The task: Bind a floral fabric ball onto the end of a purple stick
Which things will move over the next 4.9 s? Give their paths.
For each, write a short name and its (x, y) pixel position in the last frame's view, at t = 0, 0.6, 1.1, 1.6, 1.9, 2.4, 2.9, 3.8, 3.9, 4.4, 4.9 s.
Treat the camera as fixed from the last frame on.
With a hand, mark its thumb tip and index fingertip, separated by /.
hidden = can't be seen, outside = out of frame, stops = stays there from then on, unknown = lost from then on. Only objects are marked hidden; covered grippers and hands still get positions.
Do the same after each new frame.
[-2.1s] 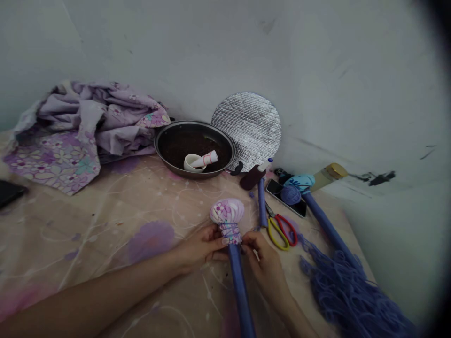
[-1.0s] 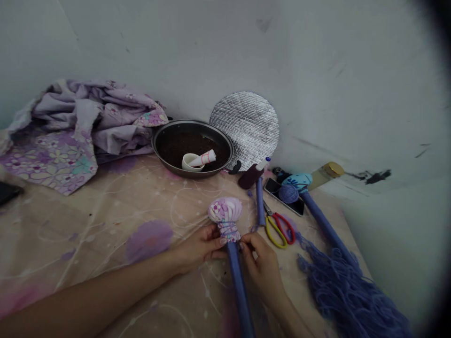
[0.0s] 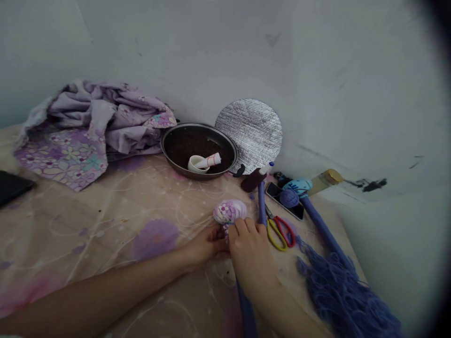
left hand: (238, 245)/(236, 236) (237, 242)/(237, 233) (237, 241)/(238, 233) (235, 243)/(237, 231) (236, 243)/(236, 234) (236, 241)/(235, 232) (237, 240)/(236, 233) (237, 243)/(236, 234) (237, 243)/(237, 234) (229, 245)/(229, 239) (228, 237)/(231, 240)
right hand: (235, 235)/(229, 237) (241, 224)/(233, 229) (250, 233)/(242, 234) (249, 241)/(242, 242) (237, 239)/(233, 242) (240, 240)/(236, 243) (238, 228)/(235, 237) (250, 245)/(243, 248) (249, 245)/(240, 247) (249, 247)/(242, 249) (246, 248)/(237, 247)

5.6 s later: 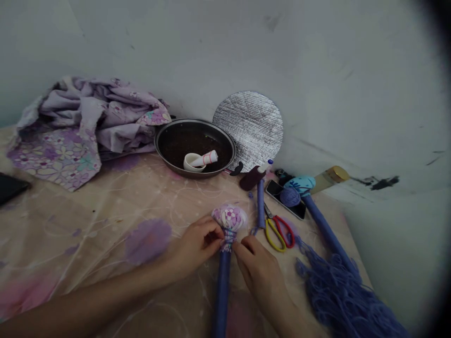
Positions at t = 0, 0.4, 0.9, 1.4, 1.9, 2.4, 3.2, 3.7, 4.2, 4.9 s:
right hand: (238, 250)/(234, 256) (236, 251)/(231, 252) (239, 251)/(232, 250) (242, 249)/(233, 251) (241, 249)/(232, 249) stops

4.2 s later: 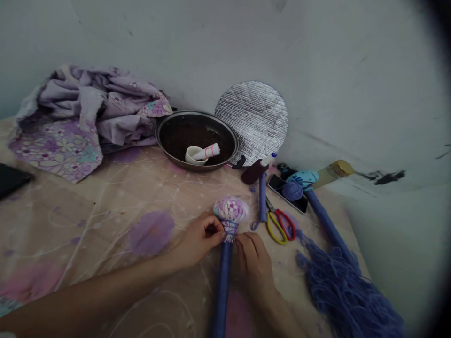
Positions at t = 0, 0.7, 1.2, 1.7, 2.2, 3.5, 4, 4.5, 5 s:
right hand: (240, 244)/(232, 239) (240, 244)/(232, 239) (242, 242)/(232, 242) (244, 237)/(235, 241) (245, 230)/(235, 238) (241, 234)/(234, 242) (242, 238)/(232, 240) (243, 244)/(234, 242) (240, 246)/(232, 247)

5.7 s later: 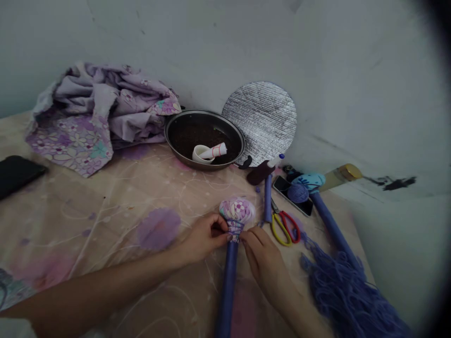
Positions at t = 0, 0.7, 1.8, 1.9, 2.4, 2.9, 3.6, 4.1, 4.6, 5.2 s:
red and yellow scissors: (284, 224) (284, 224) (284, 224) (284, 224) (284, 224) (284, 224) (279, 222) (317, 250) (263, 258) (260, 256)
left hand: (234, 238)/(227, 232) (233, 238)/(232, 234) (233, 237)/(231, 232) (234, 236)/(229, 231) (230, 235)/(229, 228) (240, 239)/(242, 246) (229, 244)/(229, 249) (224, 244)/(226, 247) (229, 238)/(229, 244) (229, 236)/(228, 243)
right hand: (245, 240)/(236, 243) (250, 246)/(240, 245) (249, 245)/(240, 243) (250, 246)/(241, 243) (257, 244)/(254, 244) (251, 240)/(245, 242) (285, 230)/(287, 228) (307, 261)/(307, 241) (275, 275)/(268, 258) (269, 270)/(264, 254)

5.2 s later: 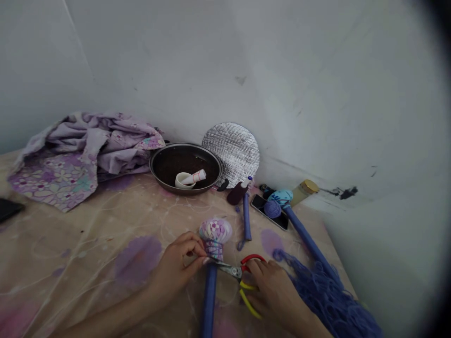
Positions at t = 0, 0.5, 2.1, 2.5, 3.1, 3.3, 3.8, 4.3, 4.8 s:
purple stick with floral fabric ball: (212, 269) (212, 269) (212, 253) stops
red and yellow scissors: (242, 277) (239, 277) (278, 258) stops
right hand: (251, 291)/(246, 274) (246, 289)/(243, 273) (211, 258)/(209, 263) (220, 251)/(215, 262) (218, 249)/(218, 260) (225, 241)/(226, 254) (221, 245)/(218, 241) (235, 232)/(230, 238) (247, 186)/(250, 180)

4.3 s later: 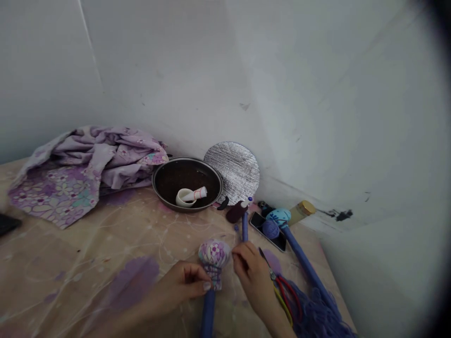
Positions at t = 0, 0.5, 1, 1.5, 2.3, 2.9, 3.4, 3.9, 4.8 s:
white marker with blue tip: (247, 202) (248, 203) (277, 192) (252, 238) (255, 236) stops
left hand: (214, 285)/(211, 291) (213, 284)/(210, 288) (210, 279)/(207, 283) (213, 283)/(211, 286) (210, 279)/(209, 279) (208, 278)/(207, 279) (214, 279)/(212, 279) (212, 286)/(209, 287) (205, 284)/(200, 284)
right hand: (236, 258)/(231, 264) (248, 207)/(251, 200) (288, 190)/(284, 187) (252, 216)/(253, 212) (272, 236)/(271, 215) (271, 232)/(269, 214) (237, 248)/(231, 243) (216, 278)/(207, 282) (238, 211)/(242, 200)

